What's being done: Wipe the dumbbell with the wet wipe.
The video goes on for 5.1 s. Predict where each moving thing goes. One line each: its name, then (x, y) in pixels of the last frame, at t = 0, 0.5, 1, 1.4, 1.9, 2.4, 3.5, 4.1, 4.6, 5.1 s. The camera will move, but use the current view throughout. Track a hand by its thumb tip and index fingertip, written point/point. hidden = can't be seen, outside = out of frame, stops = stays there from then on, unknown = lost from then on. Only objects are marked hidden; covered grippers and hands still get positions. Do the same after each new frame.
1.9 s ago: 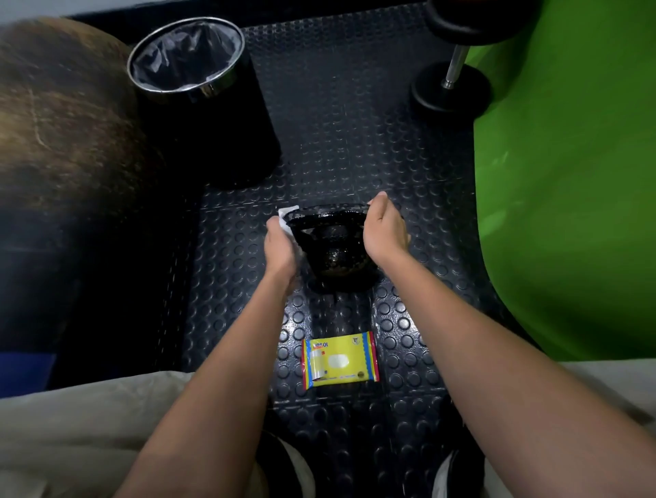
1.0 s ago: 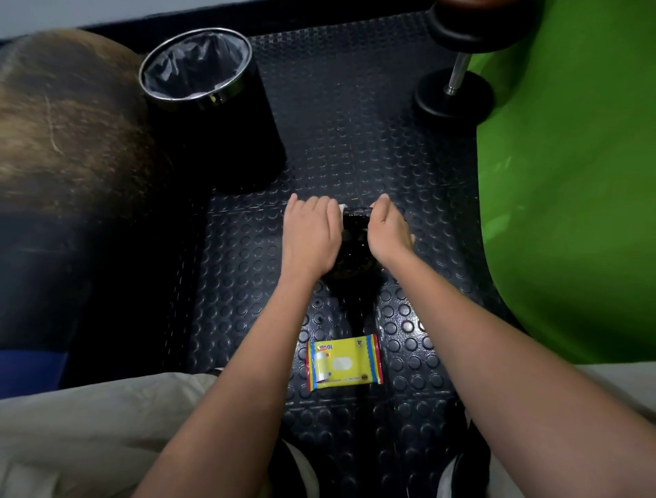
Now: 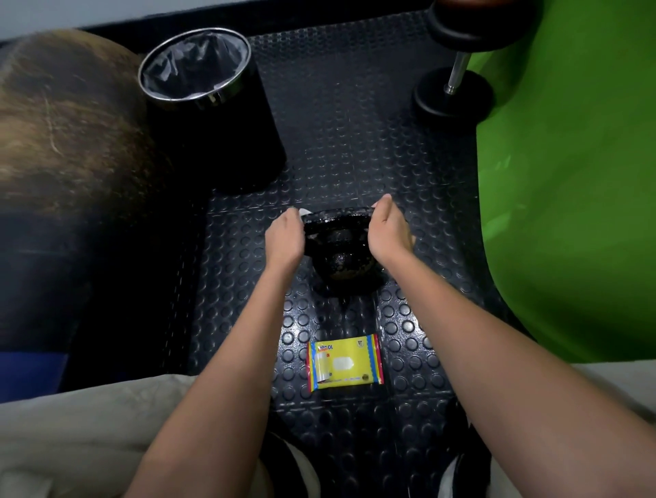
white wet wipe: (304, 213) (337, 213) (298, 222) (294, 237) (317, 208) hidden (351, 221) (387, 224) (322, 222) (365, 218)
black kettlebell: (341, 251) (353, 251) (340, 249) (340, 248) (354, 248) (376, 237) (343, 251) (343, 249) (331, 260) (338, 253)
left hand: (289, 213)/(301, 232) (323, 212)/(328, 218) (282, 221)/(304, 222) (284, 235)/(306, 242) (302, 209)/(315, 225) (354, 205)/(350, 216) (304, 193)/(322, 213) (301, 207)/(297, 228) (298, 209)/(302, 226) (300, 213)/(303, 229)
right hand: (390, 197)/(377, 205) (389, 196)/(375, 206) (389, 196)/(374, 205) (389, 196)/(369, 209) (406, 210)/(382, 210) (396, 217)/(384, 225) (363, 192)/(362, 193) (384, 220)/(365, 220) (330, 195)/(334, 218) (378, 203)/(366, 223)

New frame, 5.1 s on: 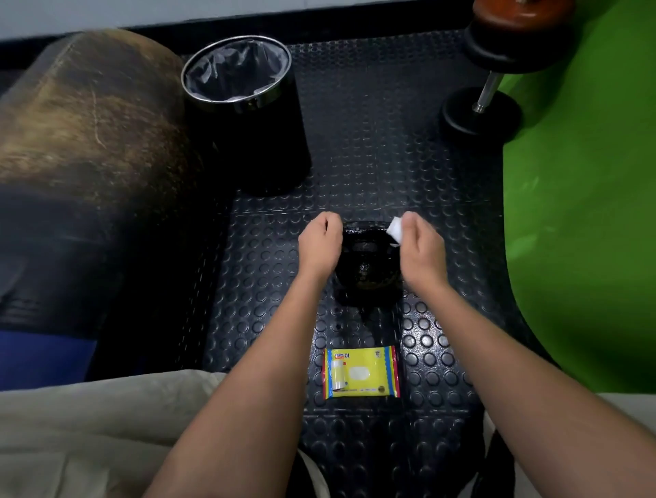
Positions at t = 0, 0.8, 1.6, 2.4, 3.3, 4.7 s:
white wet wipe: (396, 229) (390, 228) (364, 231) (349, 235) (335, 232) (387, 237)
left hand: (331, 219)/(334, 235) (329, 220)/(332, 237) (326, 220)/(331, 237) (323, 224)/(331, 239) (327, 228)/(333, 234) (321, 229)/(328, 236)
right hand: (410, 215)/(396, 234) (404, 212)/(399, 237) (375, 209)/(382, 239) (356, 217)/(369, 234) (351, 215)/(349, 232) (404, 220)/(402, 249)

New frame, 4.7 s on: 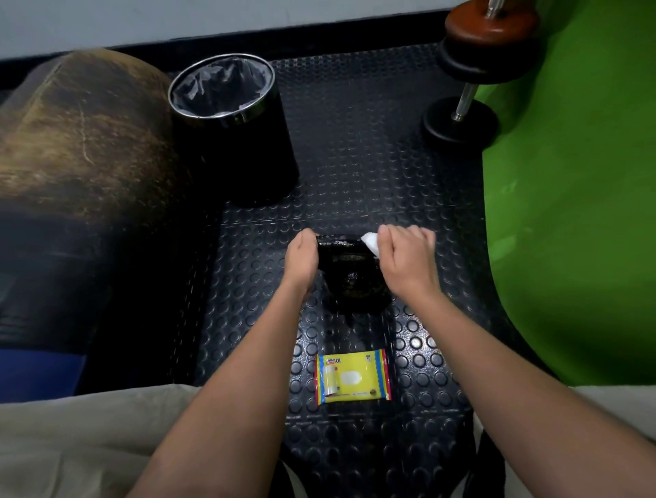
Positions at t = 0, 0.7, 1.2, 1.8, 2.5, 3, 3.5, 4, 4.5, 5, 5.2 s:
white wet wipe: (371, 242) (393, 225) (337, 245) (397, 227) (346, 245) (372, 245) (364, 246) (356, 247) (358, 242) (333, 253) (368, 242)
black kettlebell: (354, 271) (353, 269) (340, 276) (357, 269) (338, 273) (349, 272) (348, 267) (346, 272) (351, 272) (346, 282) (355, 271)
right hand: (386, 226)/(386, 253) (405, 225)/(387, 238) (351, 232)/(348, 237) (403, 229)/(389, 240) (362, 233)/(353, 227) (387, 231)/(380, 233) (383, 207)/(374, 230) (366, 233)/(358, 231) (360, 221)/(366, 241) (338, 225)/(347, 253) (378, 220)/(381, 249)

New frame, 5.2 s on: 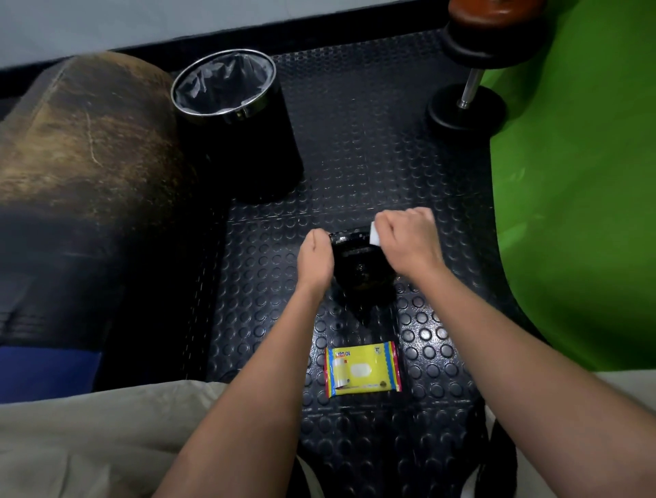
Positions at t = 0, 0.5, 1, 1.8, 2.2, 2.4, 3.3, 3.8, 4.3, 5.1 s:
white wet wipe: (374, 234) (376, 226) (376, 231) (375, 239) (394, 230) (396, 230) (328, 233) (362, 231) (405, 233) (340, 234)
black kettlebell: (362, 264) (360, 263) (352, 280) (358, 265) (360, 261) (359, 257) (389, 242) (357, 262) (363, 259) (356, 267)
right hand: (384, 211)/(388, 240) (382, 212)/(380, 232) (339, 221)/(347, 236) (389, 222)/(379, 226) (410, 218)/(393, 218) (412, 216)/(397, 219) (334, 229)/(326, 221) (375, 206)/(367, 222) (403, 223)/(395, 232) (358, 215)/(355, 225)

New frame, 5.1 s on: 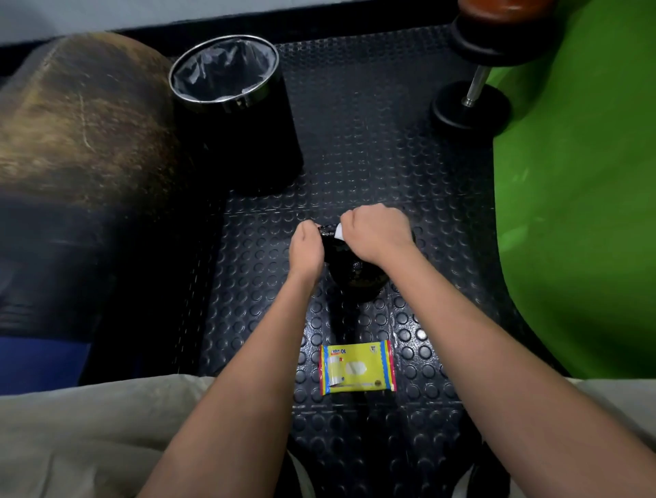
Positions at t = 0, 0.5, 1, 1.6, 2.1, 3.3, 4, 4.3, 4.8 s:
white wet wipe: (339, 231) (346, 236) (396, 230) (363, 223) (367, 233) (327, 234) (401, 227) (360, 228) (328, 239)
right hand: (359, 211)/(355, 221) (360, 219)/(359, 230) (413, 219)/(395, 231) (385, 206)/(376, 227) (384, 215)/(383, 235) (338, 210)/(349, 236) (408, 216)/(397, 234) (368, 207)/(373, 222) (338, 221)/(340, 230)

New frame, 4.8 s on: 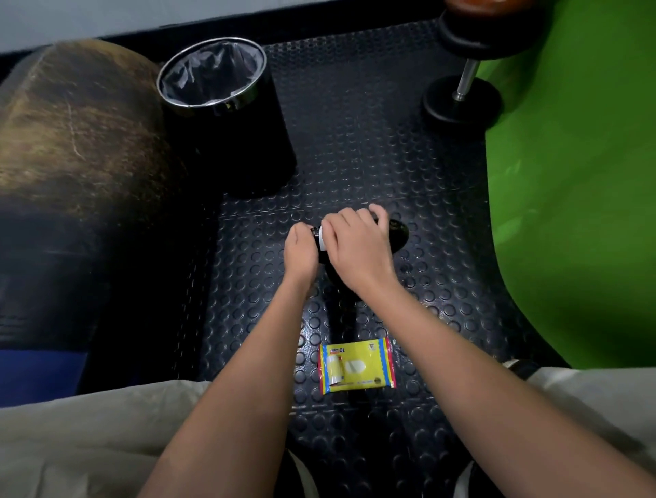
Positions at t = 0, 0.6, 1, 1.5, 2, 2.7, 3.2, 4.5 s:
white wet wipe: (322, 238) (379, 229) (392, 217) (327, 231) (383, 229) (325, 232) (367, 245) (324, 231)
black kettlebell: (339, 269) (349, 258) (353, 252) (344, 270) (358, 259) (353, 266) (353, 260) (349, 268)
right hand: (331, 221)/(334, 229) (395, 222)/(386, 212) (404, 208)/(392, 227) (340, 208)/(344, 232) (396, 212)/(398, 239) (333, 210)/(337, 234) (362, 203)/(370, 229) (338, 209)/(339, 224)

